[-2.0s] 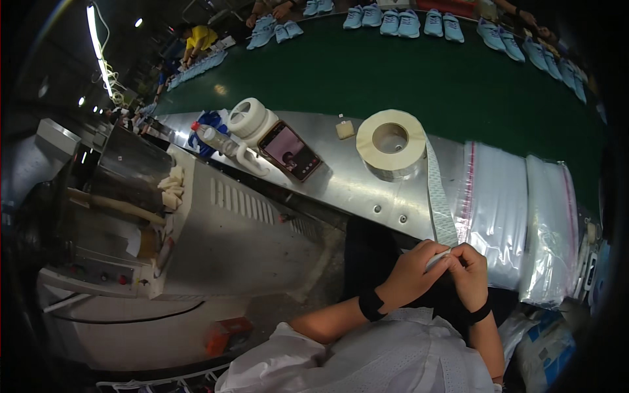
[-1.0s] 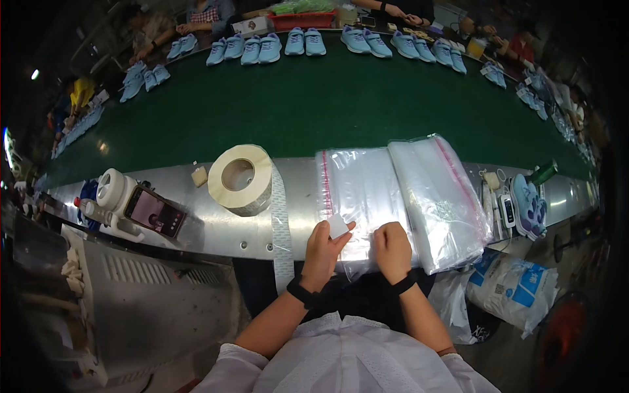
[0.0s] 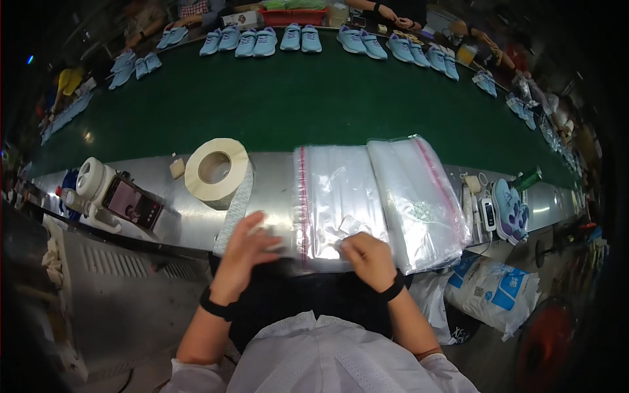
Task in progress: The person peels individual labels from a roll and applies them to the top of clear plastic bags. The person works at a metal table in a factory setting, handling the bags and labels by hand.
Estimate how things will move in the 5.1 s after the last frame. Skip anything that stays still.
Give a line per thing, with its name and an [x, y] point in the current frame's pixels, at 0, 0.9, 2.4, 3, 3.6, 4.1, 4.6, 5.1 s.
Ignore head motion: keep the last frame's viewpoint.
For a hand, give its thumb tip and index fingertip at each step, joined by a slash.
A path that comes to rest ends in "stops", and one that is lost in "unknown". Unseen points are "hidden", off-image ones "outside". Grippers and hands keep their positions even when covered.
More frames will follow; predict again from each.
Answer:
small white label: hidden [297, 270] [307, 239] [340, 215] hidden hidden hidden hidden
clear plastic bag: [340, 204] [416, 200] [416, 200] [416, 200] [416, 200] hidden hidden hidden
clear plastic bag: hidden [335, 204] [335, 204] [337, 197] [342, 204] [421, 202] stops
left hand: [261, 230]/[260, 215] [281, 243]/[291, 242] [290, 235]/[299, 235] [336, 206]/[341, 206] [247, 245]/[266, 250] [295, 277]/[302, 276] [290, 260]/[282, 250] [292, 253]/[290, 252]
right hand: [344, 248]/[347, 245] [304, 261]/[304, 261] [333, 245]/[342, 240] [367, 226]/[368, 228] [329, 252]/[335, 252] [470, 243]/[470, 247] [314, 270]/[318, 269] [311, 263]/[319, 268]

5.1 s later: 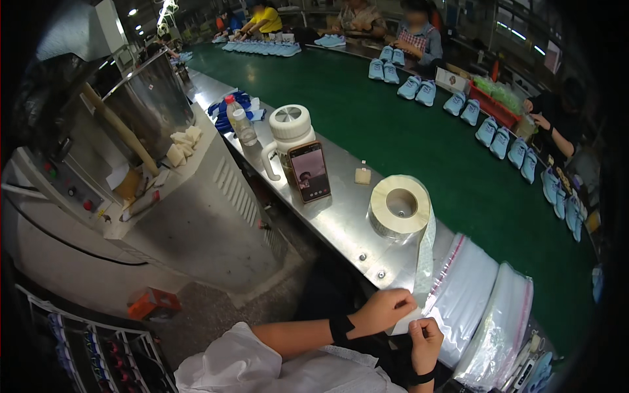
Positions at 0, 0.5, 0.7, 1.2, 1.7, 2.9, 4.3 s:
small white label: [408, 316] [443, 301] [445, 299] [452, 304] [459, 309] hidden hidden
clear plastic bag: [460, 293] [460, 293] [463, 284] [463, 291] [466, 290] [501, 325] [501, 325]
left hand: [412, 308]/[409, 306] [438, 291]/[445, 290] [439, 292]/[443, 292] [449, 285]/[448, 289] [465, 303]/[462, 313] [396, 304]/[403, 282] [387, 315]/[385, 314]
right hand: [412, 324]/[413, 331] [446, 316]/[454, 317] [451, 317]/[455, 321] [467, 322]/[464, 324] [442, 327]/[451, 320] [405, 326]/[403, 325] [388, 335]/[391, 337]

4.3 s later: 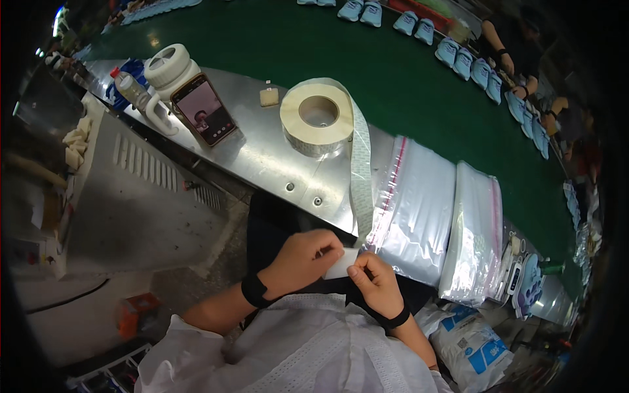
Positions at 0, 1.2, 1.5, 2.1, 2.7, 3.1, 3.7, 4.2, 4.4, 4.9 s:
small white label: [342, 263] [419, 217] [433, 232] hidden hidden hidden hidden hidden hidden hidden
small white label: hidden hidden hidden hidden hidden hidden [362, 243] [406, 218] [391, 211] [383, 207]
clear plastic bag: [417, 208] [417, 201] [417, 202] [456, 223] [475, 234] stops
left hand: [339, 250]/[336, 250] [416, 199]/[420, 205] [433, 220]/[430, 228] [367, 210]/[369, 206] [355, 223]/[356, 219] [349, 210]/[347, 201] [362, 246]/[358, 240] [391, 208]/[395, 210] [385, 205]/[391, 204] [378, 201]/[387, 207]
right hand: [348, 270]/[354, 272] [449, 236]/[443, 238] [433, 244]/[436, 243] [482, 239]/[475, 242] [385, 260]/[387, 252] [359, 252]/[356, 251] [365, 245]/[363, 245] [405, 239]/[406, 239] [390, 231]/[407, 229] [402, 233]/[409, 236]

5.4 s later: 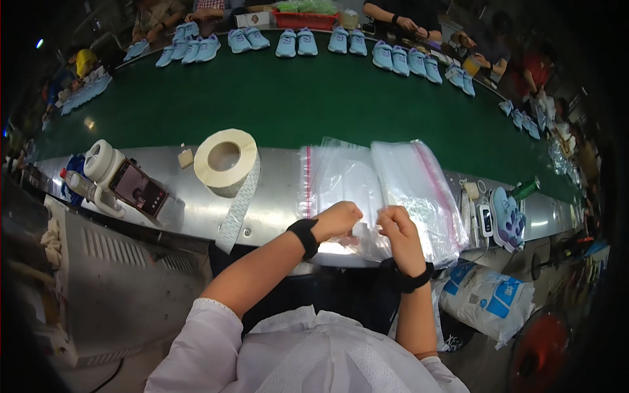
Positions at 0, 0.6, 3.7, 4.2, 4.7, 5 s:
roll of labels with trailing strip: [226, 161] [226, 161] [241, 159] [219, 164] stops
clear plastic bag: [346, 196] [401, 202] hidden hidden hidden hidden
left hand: [353, 217]/[358, 219] [217, 235]/[216, 224] [273, 215]/[278, 213] [259, 252]/[253, 237] [298, 285]/[295, 262] [296, 284]/[289, 270]
right hand: [380, 222]/[378, 225] [437, 217]/[429, 223] [324, 252]/[327, 258] [305, 295]/[313, 292] [306, 287]/[310, 288] [307, 283]/[309, 284]

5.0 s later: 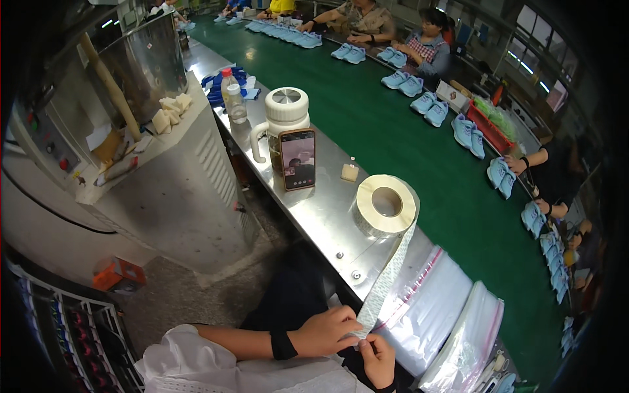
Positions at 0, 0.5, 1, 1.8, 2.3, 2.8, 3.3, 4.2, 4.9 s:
small white label: hidden [351, 335] [405, 333] [413, 317] hidden hidden hidden hidden hidden
clear plastic bag: [427, 308] [427, 308] [427, 308] [439, 308] [434, 293] [441, 302] [466, 347] [476, 336] [476, 336]
left hand: [358, 338]/[361, 324] [357, 326]/[355, 324] [403, 321]/[410, 322] [417, 314]/[415, 319] [435, 318]/[431, 320] [408, 307]/[408, 306] [335, 270]/[338, 256] [370, 321]/[372, 323] [358, 327]/[370, 312]
right hand: [362, 343]/[361, 344] [358, 337]/[359, 339] [410, 344]/[417, 343] [413, 329]/[418, 331] [446, 334]/[441, 329] [401, 335]/[405, 330] outside [376, 327]/[378, 333] [372, 345]/[370, 348]

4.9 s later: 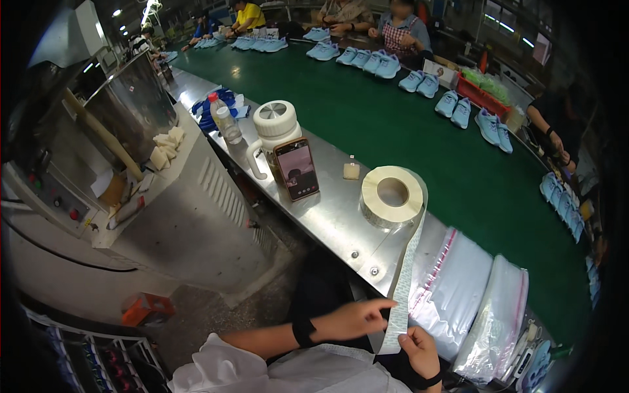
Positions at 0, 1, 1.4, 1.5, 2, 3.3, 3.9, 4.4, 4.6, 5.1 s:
small white label: hidden [392, 326] [384, 324] hidden hidden hidden [419, 304] hidden hidden hidden
clear plastic bag: [451, 290] [451, 290] [451, 290] [451, 290] [453, 278] [462, 283] [455, 290] [460, 287] [494, 308] [500, 321]
left hand: [384, 321]/[394, 305] [396, 332]/[396, 323] [392, 303]/[390, 301] [406, 297]/[406, 295] [412, 343]/[416, 319] [432, 310]/[435, 300] [423, 285]/[420, 293] [364, 305]/[365, 296] [373, 299]/[378, 306] [397, 296]/[401, 306]
right hand: [401, 337]/[399, 341] [399, 328]/[396, 329] [391, 337]/[396, 337] [410, 333]/[411, 332] [427, 317]/[435, 318] [462, 316]/[460, 322] [422, 326]/[427, 319] [470, 314]/[461, 317] [508, 344]/[502, 345] [413, 347]/[416, 339]

